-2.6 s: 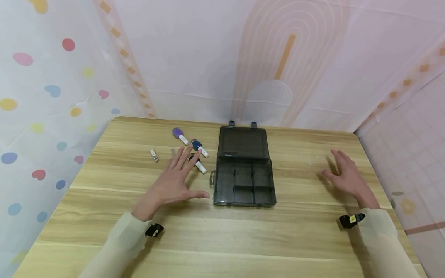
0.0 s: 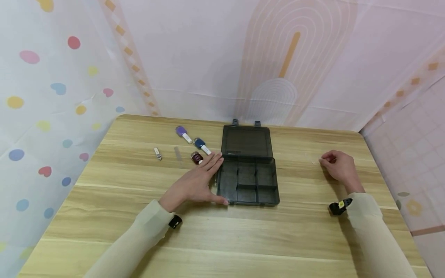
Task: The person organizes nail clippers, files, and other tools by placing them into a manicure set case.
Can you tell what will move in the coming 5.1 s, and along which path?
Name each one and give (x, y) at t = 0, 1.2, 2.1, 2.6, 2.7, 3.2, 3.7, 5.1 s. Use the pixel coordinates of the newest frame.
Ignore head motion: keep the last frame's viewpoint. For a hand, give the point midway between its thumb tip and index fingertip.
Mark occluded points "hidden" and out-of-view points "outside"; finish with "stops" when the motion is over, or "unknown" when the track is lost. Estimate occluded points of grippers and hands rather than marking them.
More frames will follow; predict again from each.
clear false nail tip: hidden (312, 161) (288, 170) (275, 178) (273, 181) (268, 192) (267, 197) (267, 197)
right hand: (310, 159) (302, 160) (278, 169) (267, 180) (264, 183) (260, 191) (264, 183) (286, 160)

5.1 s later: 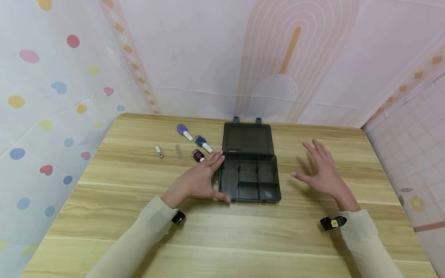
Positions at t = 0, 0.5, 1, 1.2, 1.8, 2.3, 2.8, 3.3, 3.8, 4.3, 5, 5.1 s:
clear false nail tip: hidden hidden hidden hidden hidden (315, 160) (312, 158) (304, 157) (295, 160) (288, 164) (276, 170) (275, 170)
right hand: (287, 158) (296, 154) (303, 152) (303, 153) (303, 158) (305, 159) (303, 155) (295, 157) (286, 161) (278, 165) (268, 171) (267, 172)

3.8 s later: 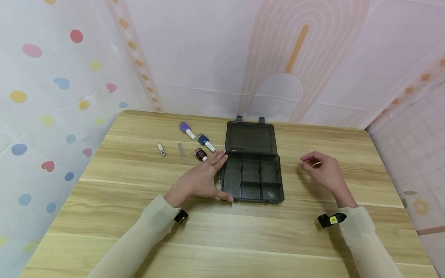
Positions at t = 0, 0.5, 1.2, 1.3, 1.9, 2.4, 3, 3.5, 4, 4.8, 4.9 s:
clear false nail tip: (299, 161) (291, 165) (279, 170) (278, 171) (274, 179) stops
right hand: (289, 161) (281, 165) (271, 171) (270, 172) (265, 180) (268, 174) (273, 162) (271, 162) (273, 161) (263, 173) (263, 173)

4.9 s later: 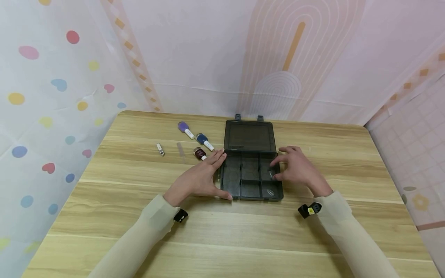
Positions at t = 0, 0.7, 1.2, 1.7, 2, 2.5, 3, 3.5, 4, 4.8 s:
right hand: (262, 172) (260, 174) (261, 175) (260, 175) (258, 171) (258, 167) (265, 174) (272, 162) (284, 153) (298, 148)

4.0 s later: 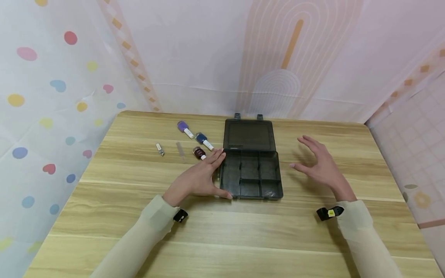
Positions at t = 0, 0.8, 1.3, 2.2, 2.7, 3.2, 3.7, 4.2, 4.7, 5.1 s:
clear false nail tip: hidden hidden hidden (307, 153) (306, 151) (295, 156) (282, 165) (272, 174) (265, 189) (265, 189)
right hand: (283, 152) (298, 147) (297, 149) (296, 151) (296, 148) (284, 153) (271, 164) (262, 175) (259, 176) (260, 169)

